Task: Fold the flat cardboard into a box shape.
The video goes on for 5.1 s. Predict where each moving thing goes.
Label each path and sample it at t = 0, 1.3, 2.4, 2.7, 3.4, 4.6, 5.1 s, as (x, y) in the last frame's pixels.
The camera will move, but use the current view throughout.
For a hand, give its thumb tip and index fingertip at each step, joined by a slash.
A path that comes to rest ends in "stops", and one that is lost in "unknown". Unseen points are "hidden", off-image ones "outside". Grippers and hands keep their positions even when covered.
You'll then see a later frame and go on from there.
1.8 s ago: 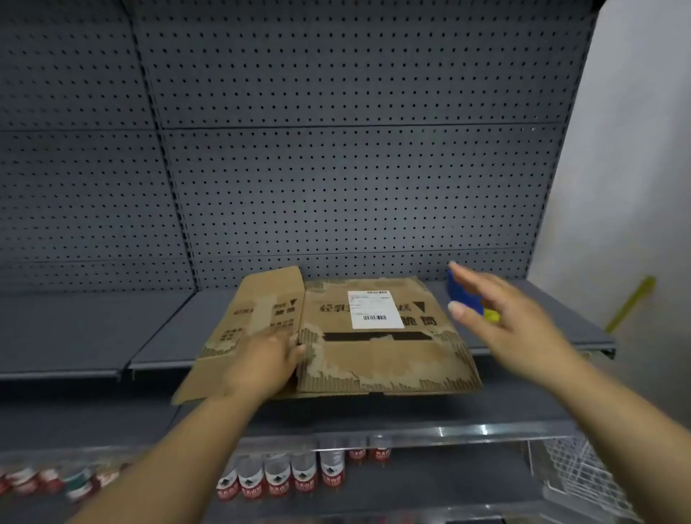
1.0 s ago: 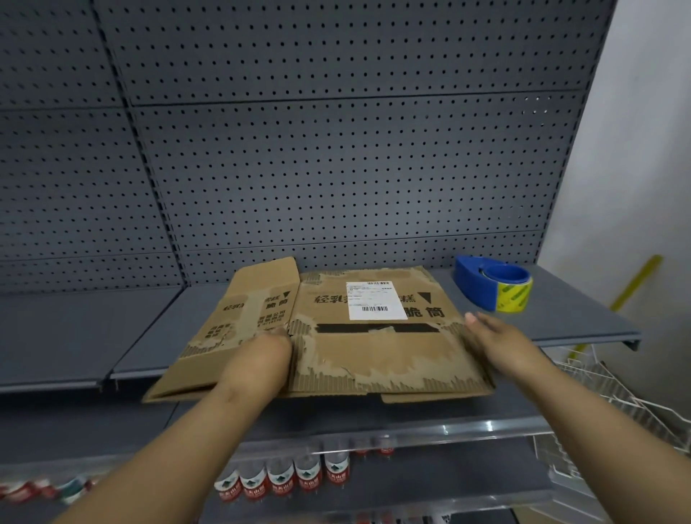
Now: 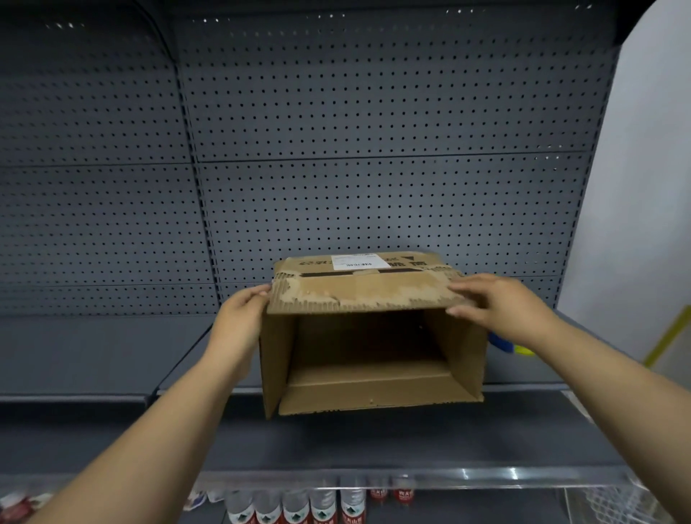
brown cardboard box: (373, 330) (367, 310) (362, 322) (362, 320) (353, 325) (364, 322) (363, 324)
left hand: (264, 291)/(277, 282) (283, 274)/(292, 252) (293, 290)/(285, 250) (307, 303)/(279, 262) (288, 323)/(271, 289) (280, 289)/(269, 262) (344, 318)/(341, 271)
right hand: (446, 310)/(444, 277) (446, 242)/(464, 221) (365, 408)/(353, 395) (442, 293)/(462, 244) (409, 334)/(392, 288) (418, 316)/(412, 287) (401, 417)/(363, 352)

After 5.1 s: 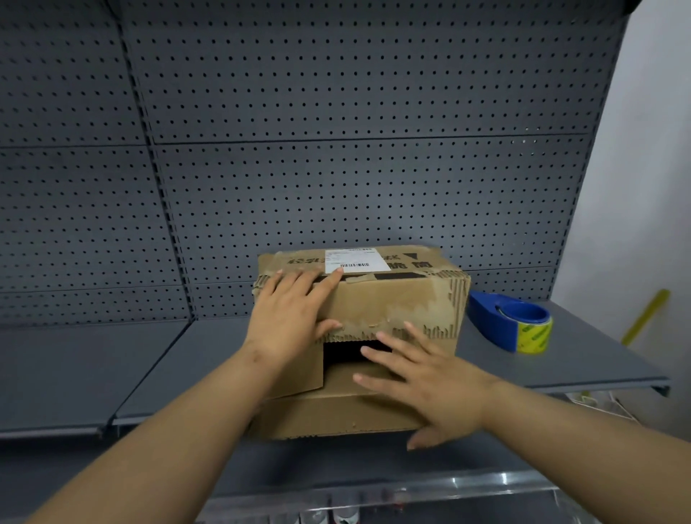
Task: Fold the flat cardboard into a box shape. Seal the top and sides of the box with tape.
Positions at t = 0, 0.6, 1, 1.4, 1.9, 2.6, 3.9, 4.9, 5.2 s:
brown cardboard box: (358, 335) (343, 318) (348, 317) (363, 313) (364, 317) (322, 346) (264, 495) stops
blue tape dispenser with yellow tape roll: (510, 321) (510, 321) (510, 321) (514, 307) (523, 288) (310, 476) hidden hidden hidden
left hand: (335, 326)/(329, 272) (368, 347)/(372, 301) (374, 348)/(376, 304) (376, 342)/(377, 298) (375, 340)/(373, 299) (340, 382)/(337, 329) (258, 294)/(276, 321) (249, 321)/(249, 334) (267, 316)/(268, 337)
right hand: (406, 442)/(359, 367) (396, 341)/(387, 283) (474, 290)/(495, 263) (498, 338)/(501, 301) (520, 321)/(514, 271) (451, 338)/(425, 272) (377, 428)/(339, 314) (366, 453)/(320, 320) (397, 456)/(356, 328)

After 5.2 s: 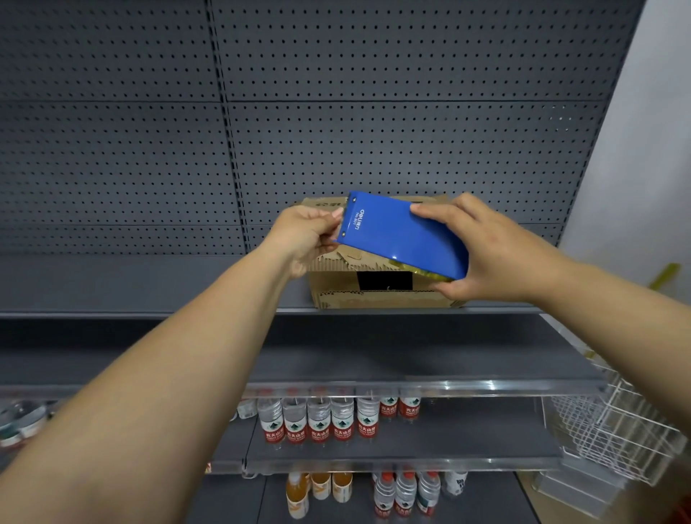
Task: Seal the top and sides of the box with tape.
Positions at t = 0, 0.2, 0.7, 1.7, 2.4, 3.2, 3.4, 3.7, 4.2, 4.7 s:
brown cardboard box: (378, 265) (378, 265) (378, 265) (372, 234) (385, 235) (388, 238) (386, 237) (386, 237) (392, 230) (399, 235)
blue tape dispenser with yellow tape roll: (405, 236) (452, 241) (453, 291) (433, 267) (434, 265) (432, 264) (430, 263) (429, 260) (429, 261) (430, 269)
left hand: (343, 214)/(346, 225) (298, 216)/(303, 224) (317, 264)/(320, 276) (321, 258)/(328, 261) (314, 259)/(319, 259) (312, 261)/(316, 258) (312, 259)/(316, 255) (309, 254)/(320, 257) (324, 251)/(307, 243) (323, 255)/(303, 260)
right hand: (431, 289)/(412, 205) (473, 293)/(458, 211) (477, 333)/(454, 268) (455, 300)/(437, 250) (455, 299)/(437, 249) (453, 297)/(436, 248) (452, 297)/(434, 248) (451, 292)/(433, 246) (449, 292)/(433, 247) (445, 298)/(428, 257)

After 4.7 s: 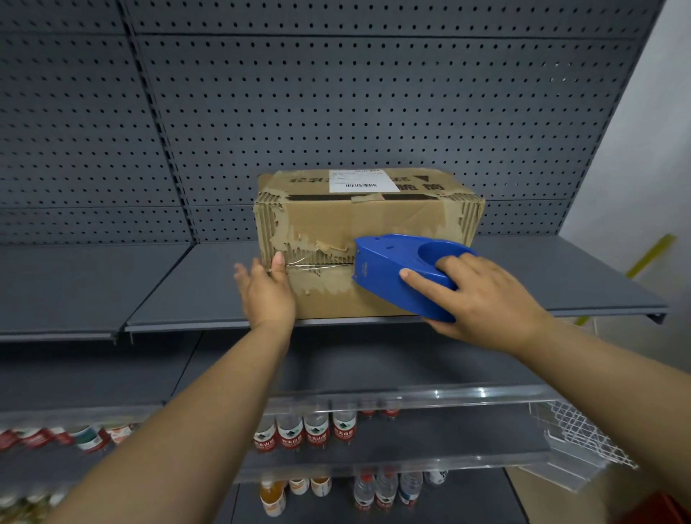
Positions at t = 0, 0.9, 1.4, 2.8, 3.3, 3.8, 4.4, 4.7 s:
blue tape dispenser with yellow tape roll: (412, 276) (437, 269) (472, 268) (479, 262) (476, 254) (562, 261) (536, 265) (523, 261)
left hand: (273, 253)/(251, 258) (344, 255)/(337, 214) (347, 255)/(336, 215) (403, 239)/(409, 199) (402, 233)/(406, 193) (402, 237)/(408, 195) (402, 249)/(407, 208) (411, 251)/(411, 203)
right hand: (432, 313)/(410, 262) (480, 314)/(447, 253) (493, 305)/(467, 257) (532, 289)/(487, 250) (509, 289)/(484, 239) (601, 304)/(567, 239) (583, 302)/(532, 251) (575, 301)/(520, 250)

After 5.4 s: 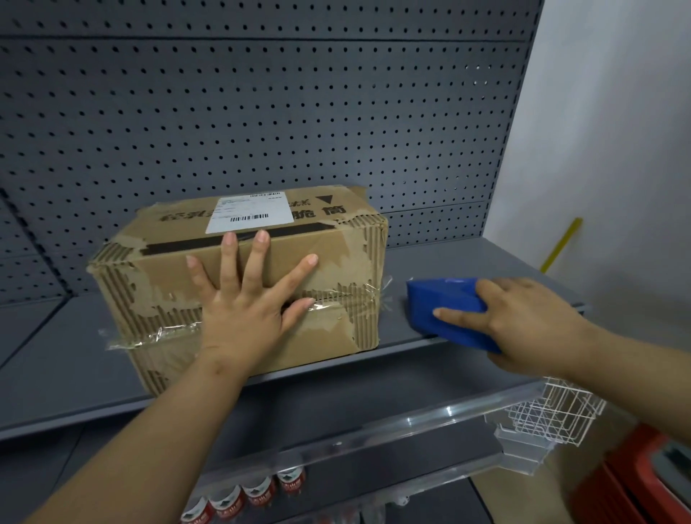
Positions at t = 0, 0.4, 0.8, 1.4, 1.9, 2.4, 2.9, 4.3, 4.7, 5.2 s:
brown cardboard box: (248, 285) (251, 286) (257, 285) (257, 290) (251, 297) (250, 297) (253, 302) (253, 302) (253, 302) (246, 294)
blue tape dispenser with yellow tape roll: (456, 311) (452, 218) (432, 220) (438, 171) (370, 166) (351, 153) (121, 164) outside (21, 466) (40, 448)
left hand: (313, 295)/(311, 251) (323, 298)/(352, 255) (375, 307)/(380, 290) (303, 326)/(271, 276) (139, 331)/(120, 316) (137, 326)/(133, 309) outside/(57, 123) outside (48, 206)/(48, 244) (89, 243)/(71, 267)
right hand: (500, 354)/(448, 307) (471, 266)/(453, 205) (442, 265)/(430, 206) (445, 223)/(440, 151) (381, 222)/(369, 139) (365, 221)/(352, 128) (195, 291)/(122, 107) outside outside/(49, 354) outside/(66, 360)

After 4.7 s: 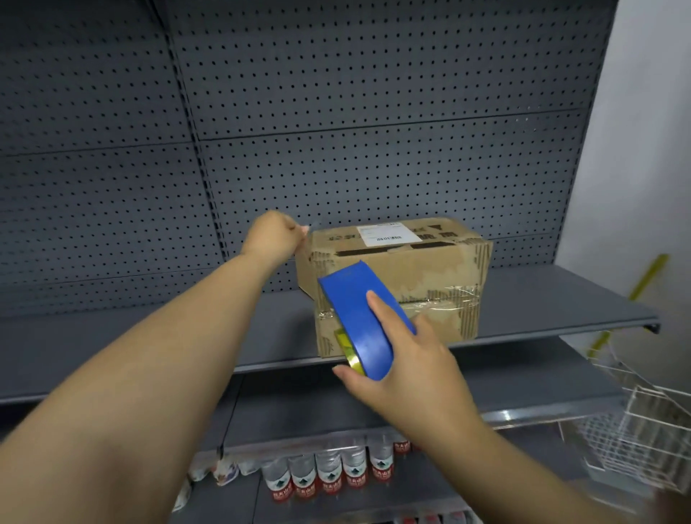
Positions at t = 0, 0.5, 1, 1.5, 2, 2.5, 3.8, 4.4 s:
brown cardboard box: (397, 286) (394, 284) (399, 284) (389, 254) (395, 237) (392, 242) stops
blue tape dispenser with yellow tape roll: (364, 320) (340, 331) (350, 324) (330, 245) (312, 220) (289, 250) (295, 288) (291, 305)
left hand: (302, 228)/(299, 248) (305, 250)/(302, 262) (339, 264)/(328, 249) (336, 211)/(323, 203) (340, 194)/(326, 205) (339, 194)/(327, 207) (324, 209)/(317, 193) (323, 206)/(311, 193)
right hand: (333, 366)/(368, 279) (305, 368)/(344, 295) (311, 369)/(351, 286) (300, 271)/(333, 223) (291, 234)/(321, 201) (255, 271)/(293, 235) (253, 324)/(305, 260) (254, 335)/(297, 279)

